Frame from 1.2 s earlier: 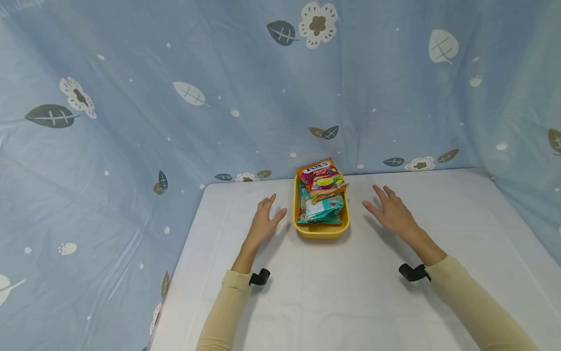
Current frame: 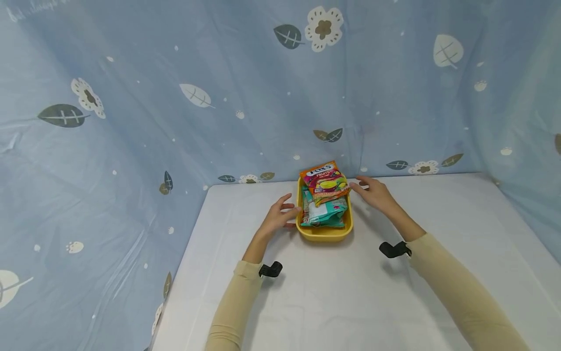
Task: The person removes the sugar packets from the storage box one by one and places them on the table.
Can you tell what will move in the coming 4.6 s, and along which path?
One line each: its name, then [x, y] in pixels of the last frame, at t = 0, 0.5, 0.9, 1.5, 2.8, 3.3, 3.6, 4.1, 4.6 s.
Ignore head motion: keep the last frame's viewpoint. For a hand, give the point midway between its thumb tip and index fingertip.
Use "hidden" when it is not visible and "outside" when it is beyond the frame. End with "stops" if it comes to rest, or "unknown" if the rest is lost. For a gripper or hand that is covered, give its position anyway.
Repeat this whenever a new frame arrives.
right hand: [353, 180] [348, 177] [343, 172] [338, 170] [327, 172] stops

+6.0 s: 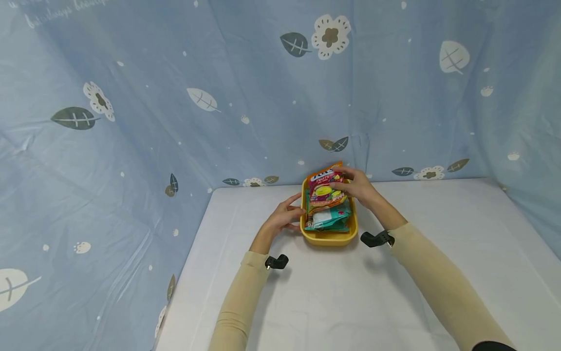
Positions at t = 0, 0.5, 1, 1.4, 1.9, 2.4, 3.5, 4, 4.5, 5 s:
orange and red Fox's candy packet: [328, 187] [330, 186] [334, 186] [340, 185] [352, 184] [362, 185] [378, 188] [377, 195] [376, 200] [375, 202]
right hand: [331, 176] [335, 175] [339, 174] [347, 173] [359, 172] [371, 173] [389, 176] [389, 183] [386, 189] [384, 191]

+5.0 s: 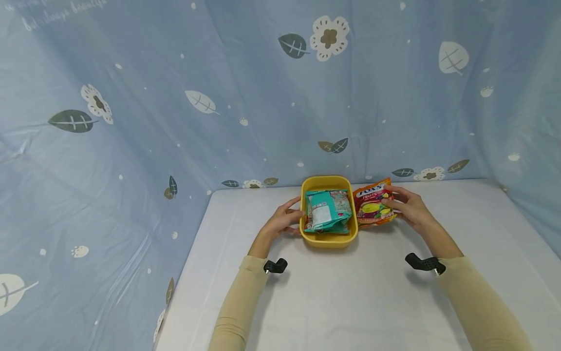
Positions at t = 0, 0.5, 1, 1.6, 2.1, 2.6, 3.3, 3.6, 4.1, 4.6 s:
right hand: [384, 192] [387, 195] [388, 198] [387, 200] [386, 201] [385, 202] [385, 204] [386, 205] [383, 206] [373, 201]

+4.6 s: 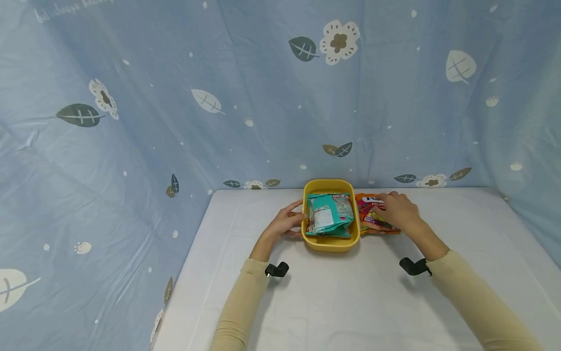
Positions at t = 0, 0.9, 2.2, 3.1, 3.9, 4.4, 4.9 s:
right hand: [376, 206] [357, 203] [338, 203] [331, 202] stops

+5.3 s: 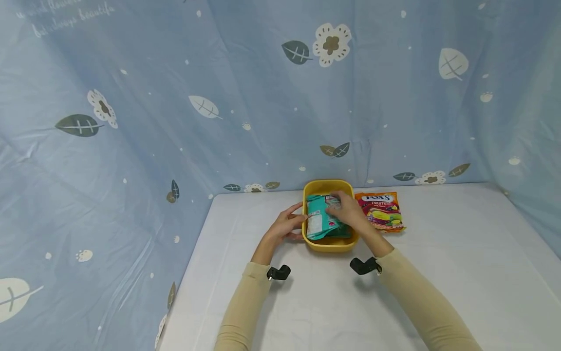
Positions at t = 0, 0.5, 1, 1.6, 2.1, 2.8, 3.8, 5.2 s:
teal candy packet: [327, 216] [327, 217] [327, 217] [327, 216] [327, 216] [330, 214] [337, 212] [357, 203]
right hand: [329, 202] [328, 204] [328, 204] [329, 203] [327, 202] [330, 199] [340, 195] [366, 186]

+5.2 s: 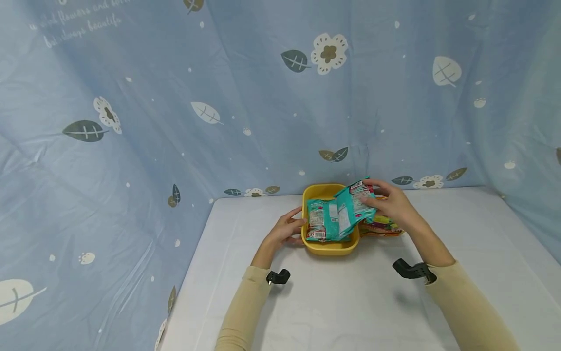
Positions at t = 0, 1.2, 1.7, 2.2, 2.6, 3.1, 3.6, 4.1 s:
teal candy packet: [355, 206] [385, 204] [393, 204] [405, 207] [415, 208] [421, 208] stops
right hand: [363, 190] [397, 187] [406, 188] [418, 192] [428, 193] stops

